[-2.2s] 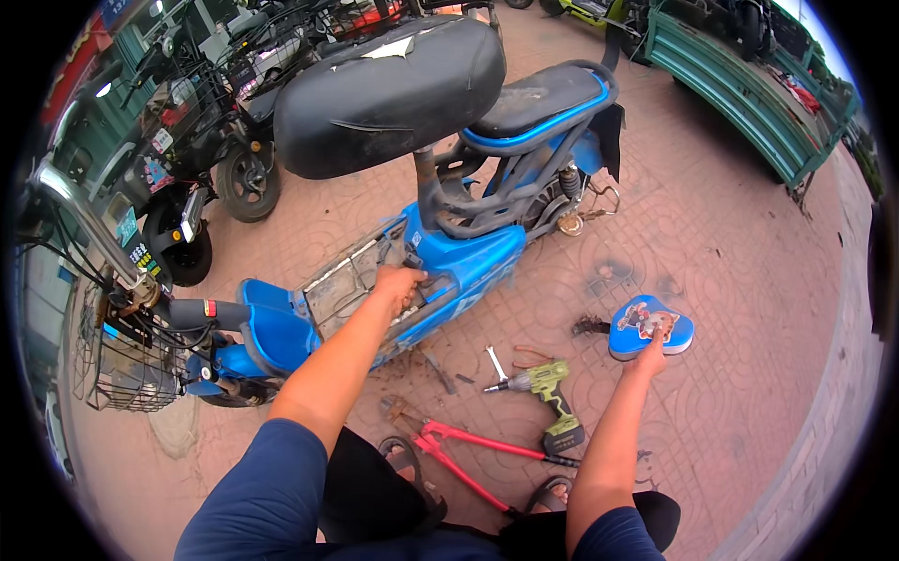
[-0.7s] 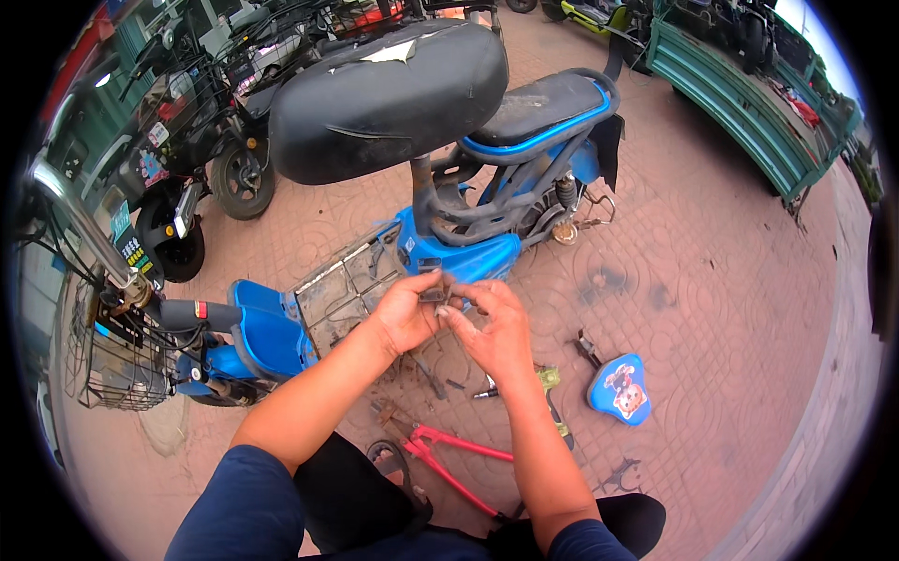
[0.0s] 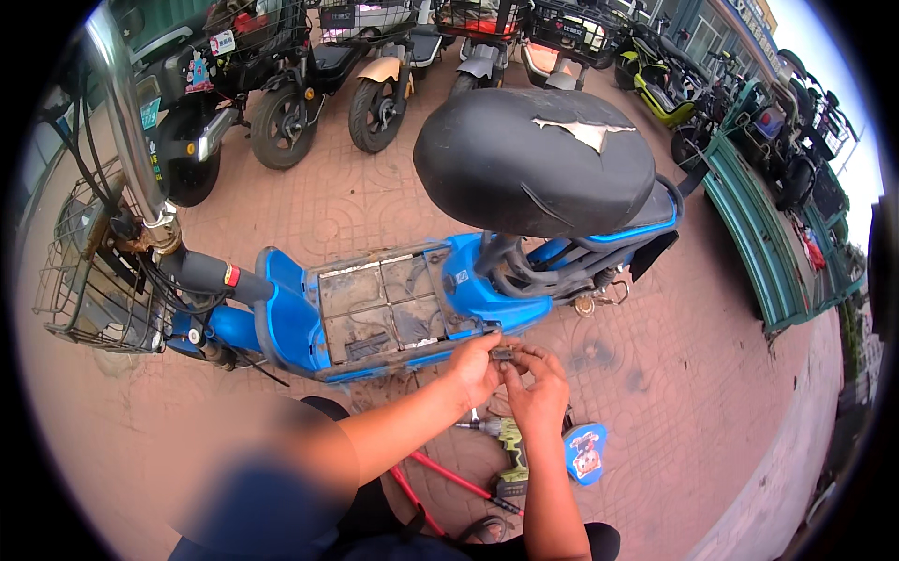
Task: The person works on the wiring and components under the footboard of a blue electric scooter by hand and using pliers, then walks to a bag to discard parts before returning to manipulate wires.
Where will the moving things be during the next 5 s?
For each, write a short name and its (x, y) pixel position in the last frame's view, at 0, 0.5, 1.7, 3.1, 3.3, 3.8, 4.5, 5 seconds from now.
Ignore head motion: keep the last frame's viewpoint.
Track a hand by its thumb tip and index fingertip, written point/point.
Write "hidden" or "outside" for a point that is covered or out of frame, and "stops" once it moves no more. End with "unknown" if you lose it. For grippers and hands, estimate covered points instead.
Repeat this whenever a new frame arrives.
handful of metal spacers and bolts: (501, 353) (498, 331) (426, 277) (427, 275) (428, 276) (434, 285) stops
left hand: (496, 331)/(515, 340) (490, 307)/(511, 313) (421, 259)/(431, 254) (424, 255)/(433, 252) (427, 257)/(435, 255) (435, 264)/(442, 264) stops
right hand: (511, 369)/(519, 354) (506, 342)/(515, 333) (476, 313)/(478, 306) (472, 313)/(474, 319) (471, 313)/(473, 317) (492, 301)/(491, 301) (470, 314)/(474, 314) (464, 322)/(469, 320)

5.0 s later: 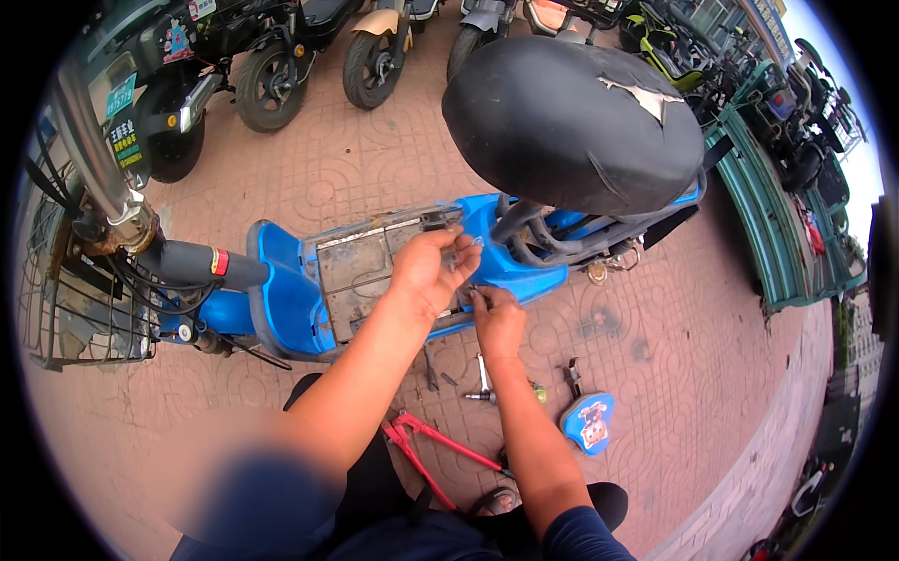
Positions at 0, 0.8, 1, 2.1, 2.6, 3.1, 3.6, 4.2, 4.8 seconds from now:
handful of metal spacers and bolts: (451, 257) hidden hidden (486, 282) (469, 290) (424, 314) (432, 345) (435, 339) (497, 321)
left hand: (453, 231)/(462, 231) (475, 265)/(473, 267) (481, 267)/(477, 269) (502, 279)/(506, 270) (487, 260)/(490, 258) (428, 265)/(437, 276) (435, 292)/(448, 306) (447, 301)/(453, 313) (501, 276)/(509, 294)
right hand: (479, 294)/(483, 291) (487, 285)/(491, 284) (487, 286)/(491, 285) (594, 310)/(604, 298) (565, 383)/(585, 372) (572, 385)/(582, 376) (432, 419)/(438, 418) (408, 407)/(410, 402) (542, 345)/(549, 330)

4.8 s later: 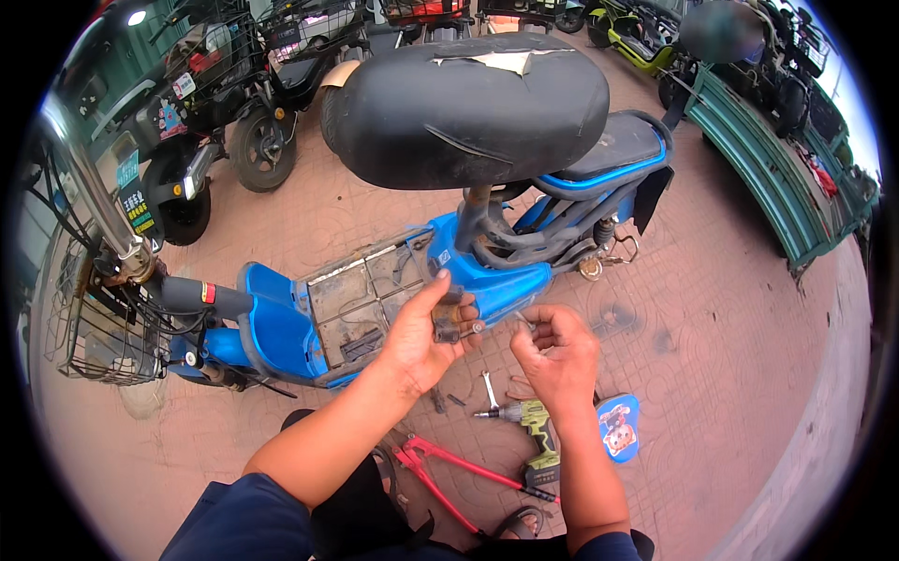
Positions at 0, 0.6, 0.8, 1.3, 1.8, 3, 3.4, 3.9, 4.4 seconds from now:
small blue child seat with metal bracket: (617, 426) (617, 426) (617, 426) (620, 424) (622, 404) hidden hidden hidden hidden
handful of metal spacers and bolts: (451, 321) (486, 347) (454, 323) (453, 338) (438, 353) hidden hidden hidden hidden
left hand: (443, 275)/(462, 294) (469, 297)/(500, 328) (436, 282)/(473, 301) (440, 295)/(473, 318) (435, 334)/(453, 332) unknown
right hand: (505, 341)/(512, 325) (575, 388)/(591, 375) (576, 383)/(590, 373) (584, 389)/(591, 383) (633, 382)/(644, 376) unknown

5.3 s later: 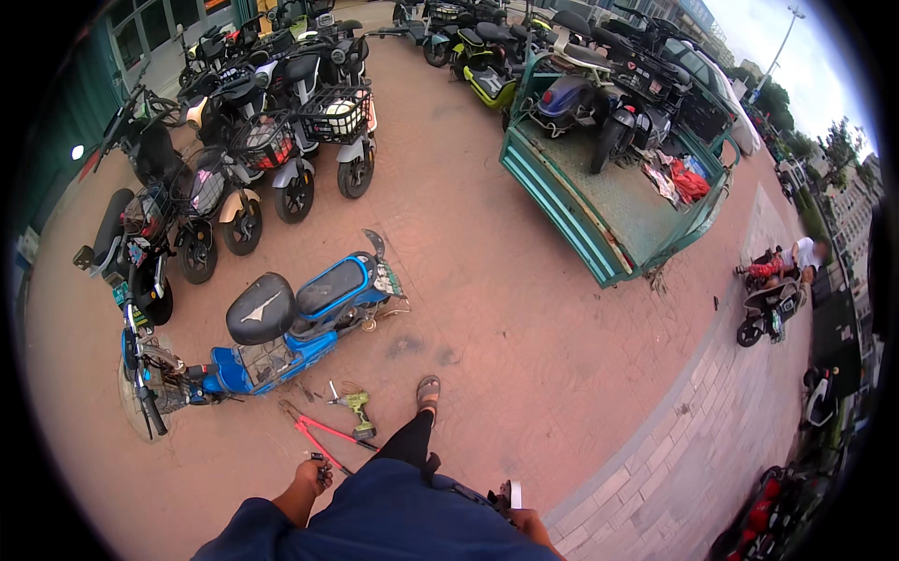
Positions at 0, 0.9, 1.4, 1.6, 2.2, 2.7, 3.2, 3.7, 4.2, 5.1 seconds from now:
small blue child seat with metal bracket: (508, 498) (548, 315) (527, 224) (518, 199) (479, 158) (460, 114) (442, 90) hidden hidden (422, 33)
handful of metal spacers and bolts: (319, 466) (380, 379) (424, 313) (401, 238) (400, 207) (414, 161) (395, 127) (443, 117) (422, 93) (421, 57)
left hand: (324, 460)/(326, 457) (380, 372)/(383, 371) (421, 305)/(423, 305) (395, 230)/(398, 232) (395, 201)/(395, 204) (412, 159)/(409, 161) (394, 125)/(392, 127) (445, 114)/(440, 117) (422, 91)/(420, 93) (420, 57)/(420, 58)
right hand: (503, 514)/(505, 514) (561, 321)/(563, 324) (543, 230)/(544, 229) (533, 204)/(534, 205) (492, 156)/(494, 159) (468, 113)/(470, 114) (450, 90)/(452, 92) (431, 62)/(432, 66) (431, 48)/(432, 52) (423, 34)/(423, 35)

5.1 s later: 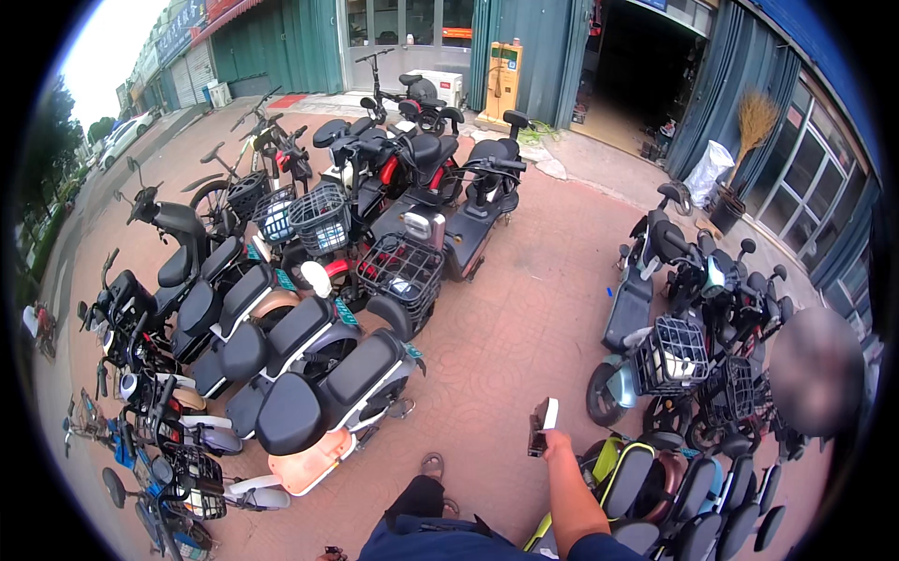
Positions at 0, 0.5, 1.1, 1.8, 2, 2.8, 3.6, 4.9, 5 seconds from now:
small blue child seat with metal bracket: (544, 424) (649, 198) (645, 146) (654, 112) (660, 115) (671, 158) (708, 196) (737, 141) (732, 139)
handful of metal spacers and bolts: (333, 554) (428, 410) (541, 199) (598, 117) (593, 124) (585, 147) (672, 142) hidden hidden
left hand: (339, 550)/(342, 550) (398, 424)/(400, 426) (543, 196)/(544, 197) (600, 114)/(602, 118) (594, 121)/(596, 124) (586, 146)/(587, 146) (673, 142)/(674, 143) (710, 151)/(707, 151) (710, 153)/(708, 153)
right hand: (539, 431)/(540, 429) (635, 259)/(634, 253) (635, 171)/(634, 173) (650, 127)/(644, 129) (655, 128)/(649, 129) (663, 161)/(664, 165) (702, 198)/(702, 200) (737, 144)/(737, 146) (734, 143)/(732, 144)

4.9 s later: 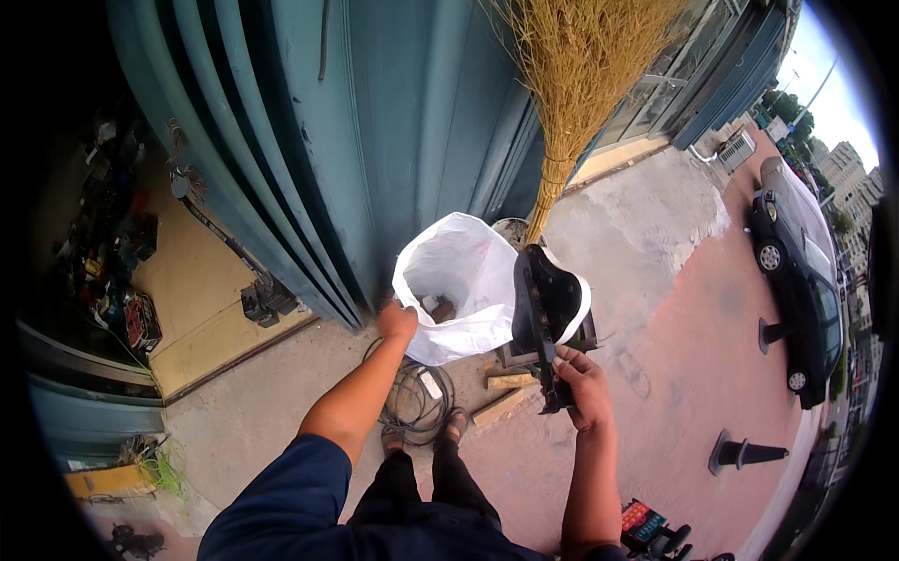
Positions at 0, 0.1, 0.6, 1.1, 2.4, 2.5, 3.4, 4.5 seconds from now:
small blue child seat with metal bracket: (548, 306) (507, 268) (450, 298) (445, 305) hidden hidden hidden hidden
white woven sack: (457, 288) (462, 294) (476, 297) (468, 287) (449, 310) (449, 310) hidden hidden
left hand: (413, 308)/(400, 306) (415, 320)/(408, 318) (408, 335)/(406, 335) (409, 321)/(405, 316) (350, 426)/(354, 425) (384, 461)/(388, 459) outside outside
right hand: (557, 359)/(553, 350) (529, 310)/(518, 308) (460, 302)/(450, 303) (520, 335)/(532, 333) (413, 536)/(403, 539) (402, 535)/(393, 535) outside outside

